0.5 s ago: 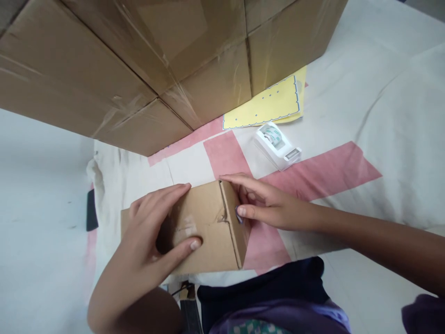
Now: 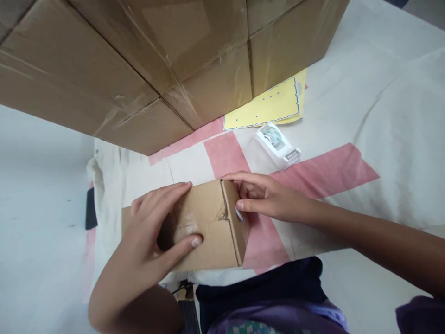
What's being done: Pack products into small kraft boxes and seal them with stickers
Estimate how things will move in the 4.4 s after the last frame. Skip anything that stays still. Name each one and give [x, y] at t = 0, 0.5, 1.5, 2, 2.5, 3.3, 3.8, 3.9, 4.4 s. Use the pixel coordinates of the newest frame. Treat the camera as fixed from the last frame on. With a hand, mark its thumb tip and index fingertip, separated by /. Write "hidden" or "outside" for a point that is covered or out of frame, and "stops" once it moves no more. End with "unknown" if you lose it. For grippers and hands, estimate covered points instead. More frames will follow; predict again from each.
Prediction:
small kraft box: [193, 228] [195, 227] outside outside outside outside outside outside outside
left hand: [195, 229]/[191, 189] [193, 230]/[190, 188] [182, 256]/[166, 225] unknown
right hand: [235, 207]/[220, 184] [237, 228]/[220, 183] [313, 321]/[348, 235] outside outside outside outside outside outside

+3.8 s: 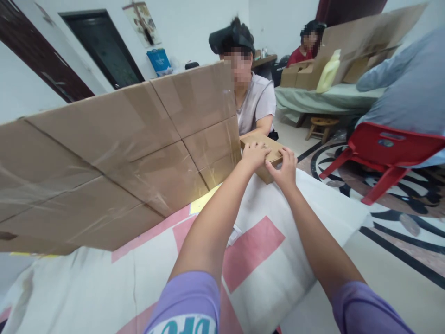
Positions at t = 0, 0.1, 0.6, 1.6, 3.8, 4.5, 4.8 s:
small kraft box: [264, 157] [262, 158] [256, 161] [201, 202] hidden hidden hidden
small kraft box: hidden hidden [27, 241] [27, 241] outside outside outside
yellow product carton: [56, 240] [56, 240] [56, 240] [56, 240] [99, 257] outside [115, 321]
left hand: [265, 159]/[270, 151] [262, 161]/[270, 150] [162, 256]/[170, 240] [50, 275]/[36, 268] [56, 294]/[65, 273] outside/[69, 323] outside/[109, 314]
right hand: [265, 161]/[276, 151] [266, 162]/[276, 151] [266, 161]/[271, 152] [83, 277]/[77, 264] [166, 300]/[156, 295] [165, 327]/[155, 324] [160, 323]/[153, 314]

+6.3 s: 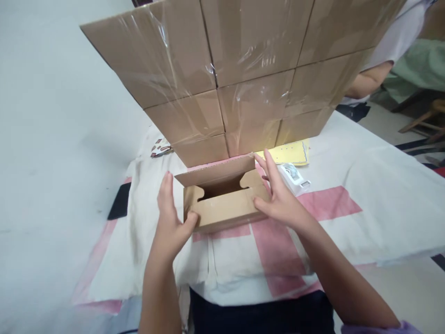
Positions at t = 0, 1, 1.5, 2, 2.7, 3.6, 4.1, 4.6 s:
strip of clear tape: hidden hidden [306, 186] [303, 189] [302, 191] [299, 190] [290, 228] [260, 276]
left hand: [192, 211]/[176, 178] [227, 220]/[221, 197] [228, 222]/[222, 196] [228, 222]/[222, 197] [229, 223]/[222, 197] [226, 224]/[219, 196] [228, 224]/[222, 204] [256, 273]/[261, 281]
right hand: [254, 197]/[264, 152] [295, 183]/[305, 182] [296, 178]/[303, 179] [299, 183]/[308, 189] [303, 187]/[303, 199] [294, 190]/[300, 198] [291, 220]/[290, 230] [263, 280]/[259, 285]

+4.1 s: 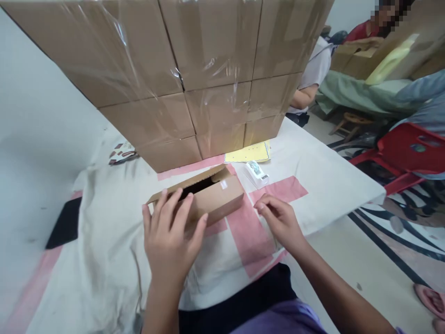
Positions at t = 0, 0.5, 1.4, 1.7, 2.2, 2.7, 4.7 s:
small kraft box: [198, 199] [198, 199] [206, 196] [206, 195] [209, 194] [207, 201] [197, 192]
strip of clear tape: [258, 212] [235, 256] [203, 191] [210, 188] hidden hidden hidden
left hand: [204, 218]/[197, 199] [232, 256]/[236, 260] [198, 190]/[191, 188] [207, 187]/[189, 174] [208, 188]/[197, 176] [200, 186]/[195, 182] [61, 166]/[64, 166]
right hand: [258, 205]/[258, 214] [238, 259]/[235, 264] [221, 187]/[209, 185] [221, 188]/[210, 186] [221, 189]/[211, 188] [222, 209]/[218, 183] [210, 205]/[218, 173]

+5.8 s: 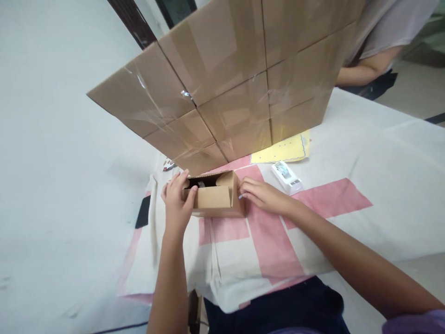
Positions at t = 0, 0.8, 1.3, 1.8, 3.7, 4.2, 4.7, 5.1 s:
small kraft box: [212, 196] [212, 196] [211, 196] [210, 196] [237, 185] [238, 190] [424, 165] [331, 180]
left hand: [194, 187]/[190, 172] [198, 191]/[197, 176] [198, 190]/[197, 175] [193, 192]/[191, 189] [203, 185]/[200, 179] [203, 193]/[202, 183] [198, 219]/[200, 218] [201, 231]/[199, 229]
right hand: [243, 194]/[243, 199] [236, 197]/[230, 178] [237, 197]/[230, 179] [239, 217]/[235, 174] [223, 193]/[219, 183] [224, 213]/[220, 197] [426, 196]/outside [318, 245]/[340, 227]

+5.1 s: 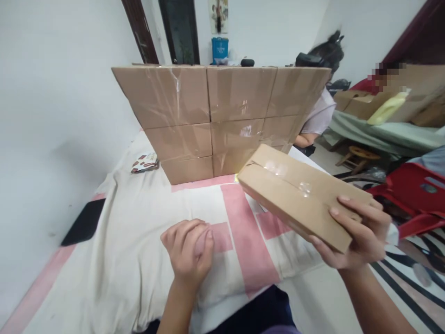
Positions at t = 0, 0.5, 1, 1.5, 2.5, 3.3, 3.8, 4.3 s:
small kraft box: [302, 197] [242, 240] [248, 256] [247, 253] [318, 171] [303, 155] [303, 155] hidden
strip of clear tape: [305, 189] [293, 224] [281, 262] hidden hidden hidden hidden hidden
left hand: [207, 231]/[210, 227] [266, 287]/[251, 241] [272, 274]/[260, 243] [276, 273]/[265, 241] [221, 238]/[230, 223] [188, 236]/[192, 241] [153, 165]/[150, 161] [152, 173]/[149, 166]
right hand: [308, 233]/[327, 213] [278, 288]/[284, 257] [284, 293]/[285, 266] [285, 290]/[287, 261] [321, 173]/[333, 171] [206, 191]/[204, 190] [142, 167]/[140, 149] [125, 134]/[144, 142]

